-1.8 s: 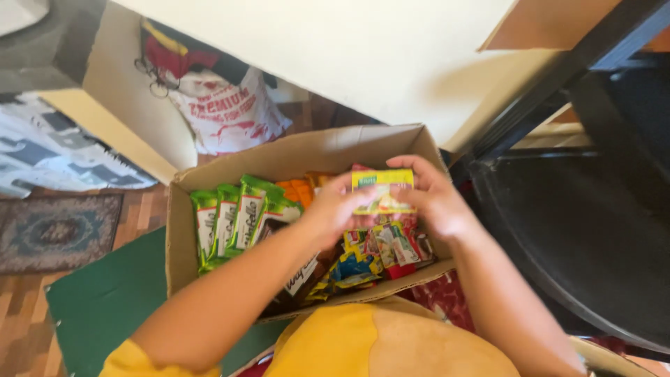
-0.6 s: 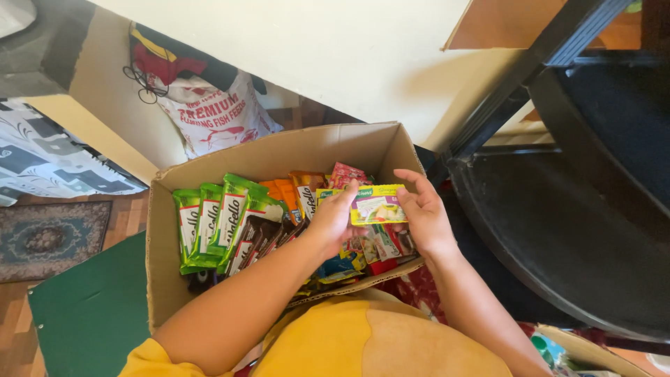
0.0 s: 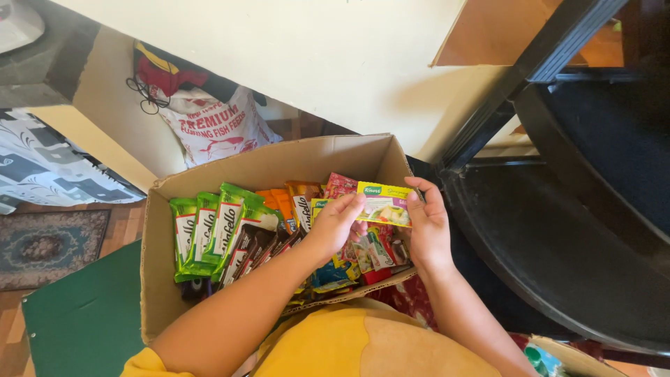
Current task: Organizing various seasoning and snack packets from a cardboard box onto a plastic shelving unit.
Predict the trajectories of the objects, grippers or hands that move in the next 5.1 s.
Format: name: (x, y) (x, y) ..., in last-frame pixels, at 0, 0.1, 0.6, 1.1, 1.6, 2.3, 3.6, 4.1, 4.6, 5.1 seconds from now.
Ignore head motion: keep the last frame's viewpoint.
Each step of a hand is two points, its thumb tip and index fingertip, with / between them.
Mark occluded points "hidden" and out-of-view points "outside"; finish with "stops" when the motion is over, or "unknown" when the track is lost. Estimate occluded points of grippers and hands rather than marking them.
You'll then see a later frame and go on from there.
yellow Knorr seasoning packet: (384, 204) (377, 200) (370, 200) (368, 201) (377, 194) outside outside outside outside outside
left hand: (360, 197)/(369, 209) (351, 193)/(363, 204) (348, 192)/(359, 204) (343, 189)/(352, 196) (350, 177)/(355, 188) outside outside outside outside outside
right hand: (411, 192)/(406, 180) (411, 192)/(404, 180) (393, 202)/(399, 182) (397, 203)/(402, 188) (406, 197)/(414, 180) outside outside outside outside outside

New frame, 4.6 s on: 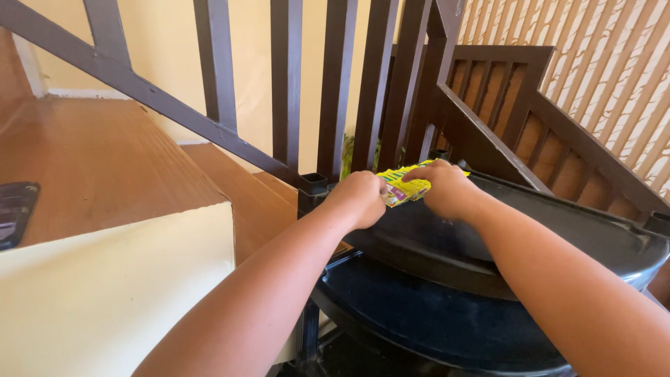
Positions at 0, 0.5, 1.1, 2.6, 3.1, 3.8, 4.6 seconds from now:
yellow Knorr seasoning packet: (396, 192) (384, 204) stops
left hand: (374, 203)/(385, 197) (359, 173)/(368, 168) (261, 275)/(281, 252) outside outside outside outside
right hand: (432, 197)/(405, 180) (416, 185)/(400, 163) (317, 264)/(297, 244) outside outside outside outside

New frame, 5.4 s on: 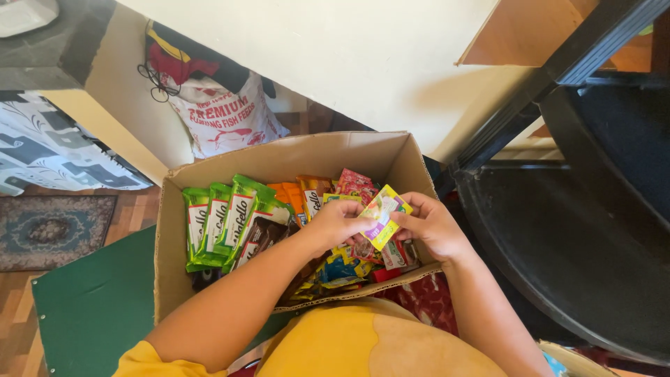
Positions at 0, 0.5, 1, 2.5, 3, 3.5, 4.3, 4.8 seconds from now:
yellow Knorr seasoning packet: (383, 217) (372, 214) (381, 217) outside outside outside outside outside
left hand: (373, 220)/(372, 222) (377, 224)/(378, 217) (364, 201)/(365, 201) outside outside outside outside outside
right hand: (394, 215)/(388, 207) (385, 225)/(383, 219) (397, 211)/(392, 211) outside outside outside outside outside

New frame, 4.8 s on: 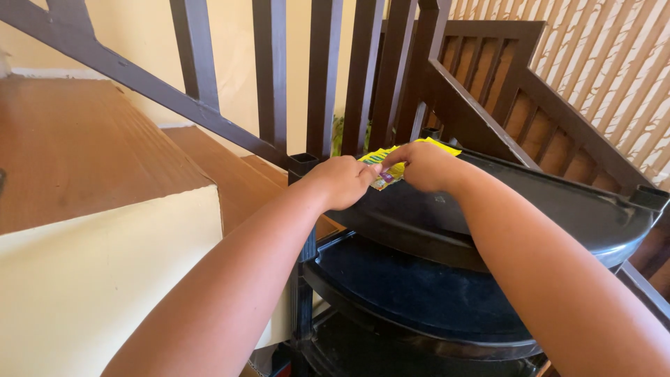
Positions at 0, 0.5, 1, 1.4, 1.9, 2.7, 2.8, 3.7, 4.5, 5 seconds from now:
yellow Knorr seasoning packet: (384, 173) (385, 173) (384, 172) (371, 176) stops
left hand: (378, 166)/(369, 182) (379, 164)/(373, 176) (378, 158)/(369, 176) (365, 142)/(356, 155) (279, 195)/(284, 173) outside outside outside outside outside
right hand: (410, 171)/(383, 167) (412, 173)/(385, 169) (414, 166)/(388, 160) (391, 160)/(379, 152) (311, 190)/(301, 176) outside outside outside outside outside

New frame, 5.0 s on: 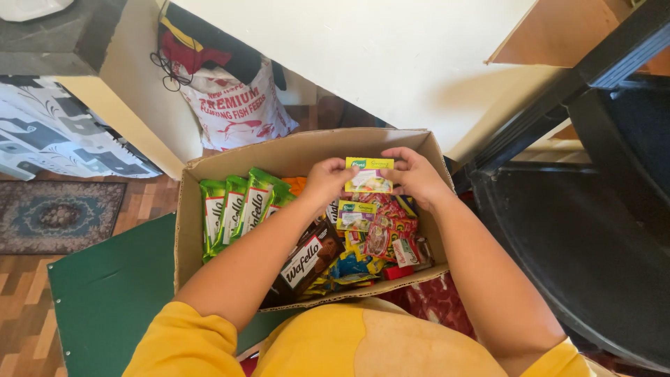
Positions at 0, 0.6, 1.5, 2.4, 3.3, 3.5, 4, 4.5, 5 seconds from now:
yellow Knorr seasoning packet: (368, 175) (379, 164) (493, 192) outside outside outside outside outside outside
left hand: (357, 167)/(356, 170) (365, 165)/(365, 167) (447, 195)/(451, 181) (641, 107)/(651, 63) outside outside outside outside outside
right hand: (381, 172)/(381, 155) (396, 156)/(399, 158) (504, 188)/(507, 165) outside outside outside outside outside outside

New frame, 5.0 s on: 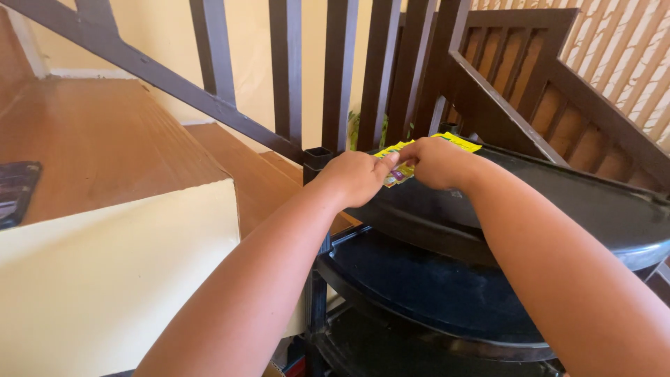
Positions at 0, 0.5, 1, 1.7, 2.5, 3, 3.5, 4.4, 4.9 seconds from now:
yellow Knorr seasoning packet: (396, 171) (380, 180) (380, 180) hidden hidden hidden hidden hidden hidden
left hand: (395, 155)/(374, 182) (391, 143)/(374, 168) (330, 150)/(326, 137) outside/(198, 373) outside outside outside outside outside
right hand: (421, 169)/(396, 163) (432, 152)/(405, 143) (370, 171)/(355, 162) outside/(211, 374) outside outside outside outside outside

